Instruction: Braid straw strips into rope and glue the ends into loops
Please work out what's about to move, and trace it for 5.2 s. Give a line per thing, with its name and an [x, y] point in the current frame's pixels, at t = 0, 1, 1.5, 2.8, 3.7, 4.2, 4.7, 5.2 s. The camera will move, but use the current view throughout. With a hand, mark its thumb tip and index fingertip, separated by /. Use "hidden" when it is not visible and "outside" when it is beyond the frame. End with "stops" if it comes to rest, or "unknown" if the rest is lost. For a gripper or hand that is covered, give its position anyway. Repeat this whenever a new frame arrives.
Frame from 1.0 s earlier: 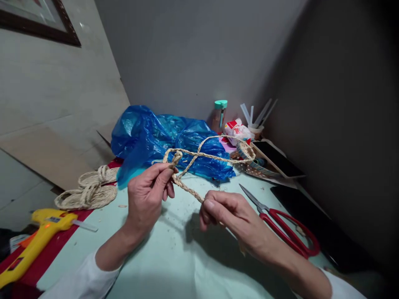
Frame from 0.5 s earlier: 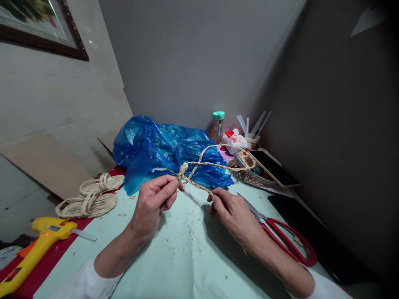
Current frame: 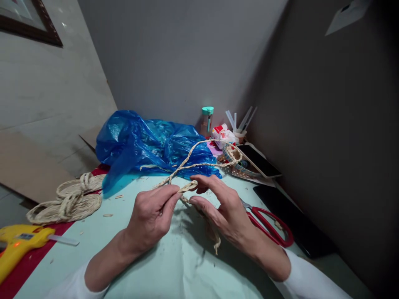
braided straw rope: [182, 168] [183, 167] [187, 167] [182, 158] [172, 164] [176, 166] [177, 167] [179, 168]
left hand: [178, 195]/[183, 196] [183, 203]/[188, 209] [187, 202]/[189, 211] unknown
right hand: [193, 198]/[191, 180] [193, 204]/[189, 201] [194, 202]/[196, 211] [195, 201]/[194, 207] [197, 197]/[188, 195] [198, 196]/[190, 196] [194, 199]/[193, 197] [195, 201]/[195, 202]

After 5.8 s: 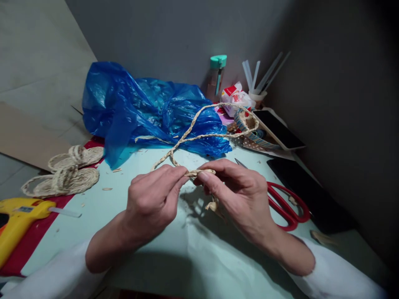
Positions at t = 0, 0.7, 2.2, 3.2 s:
braided straw rope: [183, 140] [183, 143] [184, 149] [184, 149]
left hand: [184, 177]/[189, 176] [187, 172]/[194, 173] [199, 180]/[201, 157] [190, 176]/[195, 191]
right hand: [202, 175]/[199, 178] [194, 194]/[187, 181] [195, 181]/[192, 181] [202, 173]/[196, 179]

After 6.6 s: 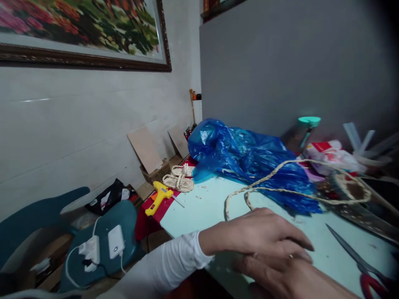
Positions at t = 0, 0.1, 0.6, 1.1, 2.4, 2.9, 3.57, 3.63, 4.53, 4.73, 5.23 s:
braided straw rope: [256, 188] [255, 186] [263, 179] [281, 184] [296, 184] [293, 180] outside outside [298, 196] [294, 200] [294, 200]
blue plastic bag: [246, 159] [246, 159] [246, 159] [246, 159] [246, 159] [246, 159] [246, 159] [246, 159] [246, 159] [246, 159] [230, 148]
pale straw strip: [232, 171] [232, 171] [232, 171] [232, 171] [232, 171] [232, 171] [232, 171] [232, 171] [237, 178] [237, 179] [245, 174]
left hand: [310, 255]/[313, 253] [307, 258]/[309, 261] [271, 212]/[275, 215] [268, 218]/[279, 217] [261, 186]/[264, 181] [265, 186]/[266, 175] [324, 202]/[359, 213] [305, 204]/[331, 213] [233, 179]/[237, 178] [230, 176]/[235, 177] [226, 170]/[232, 171]

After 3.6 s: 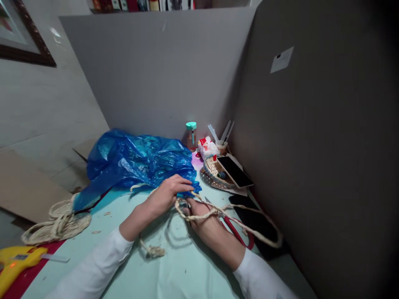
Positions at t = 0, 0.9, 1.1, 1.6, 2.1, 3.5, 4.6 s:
braided straw rope: [212, 211] [175, 192] [174, 186] stops
blue plastic bag: [140, 162] [140, 162] [140, 162] [132, 161] stops
pale straw strip: [138, 185] [144, 189] [142, 191] [152, 182] [148, 183] [148, 215] [162, 196]
left hand: [182, 193]/[195, 193] [139, 192]/[144, 189] [136, 189]/[143, 188] [130, 185]/[138, 184] [133, 180]/[135, 179] [152, 198]/[152, 198] [157, 199]/[159, 209]

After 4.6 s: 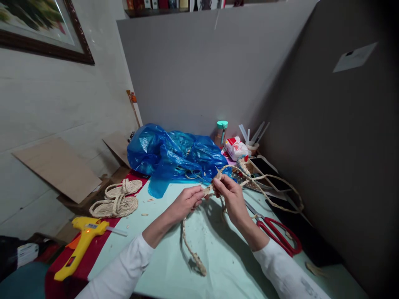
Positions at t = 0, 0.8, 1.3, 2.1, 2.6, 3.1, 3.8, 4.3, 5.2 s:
blue plastic bag: [175, 156] [177, 152] [176, 149] [173, 146] [173, 149] stops
pale straw strip: [211, 189] [194, 178] hidden hidden hidden hidden hidden hidden hidden
wide straw strip: hidden hidden hidden [194, 140] [195, 149] [201, 147] [206, 142] [194, 156] [213, 148]
left hand: [208, 191]/[207, 201] [182, 179]/[186, 184] [180, 165]/[183, 168] [191, 142]/[190, 140] [192, 150]/[190, 148] [192, 150]/[192, 151] [189, 157]/[189, 152] [195, 165]/[197, 161] [189, 170]/[196, 169]
right hand: [214, 179]/[216, 189] [201, 172]/[199, 166] [213, 143]/[211, 142] [201, 161]/[198, 165] [207, 159]/[207, 159] [209, 142]/[211, 147] [227, 132]/[228, 135] [213, 144]/[215, 150] [242, 146]/[243, 151]

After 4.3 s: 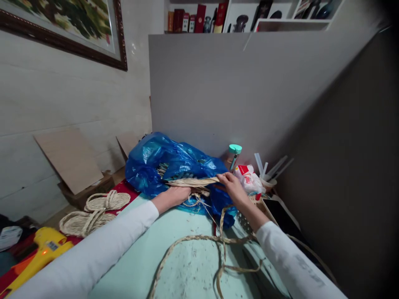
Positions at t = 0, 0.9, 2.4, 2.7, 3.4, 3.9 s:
wide straw strip: [195, 181] [218, 182] [219, 253] [225, 250] [232, 226] [233, 236]
left hand: [195, 190]/[198, 185] [184, 198]/[193, 198] [211, 246]/[209, 256] [215, 250]/[211, 253] [191, 216]/[198, 217] [204, 241]/[208, 239]
right hand: [219, 173]/[221, 179] [256, 192]/[256, 196] [230, 252]/[231, 248] [225, 258]/[225, 247] [245, 248]/[247, 243] [228, 253]/[224, 249]

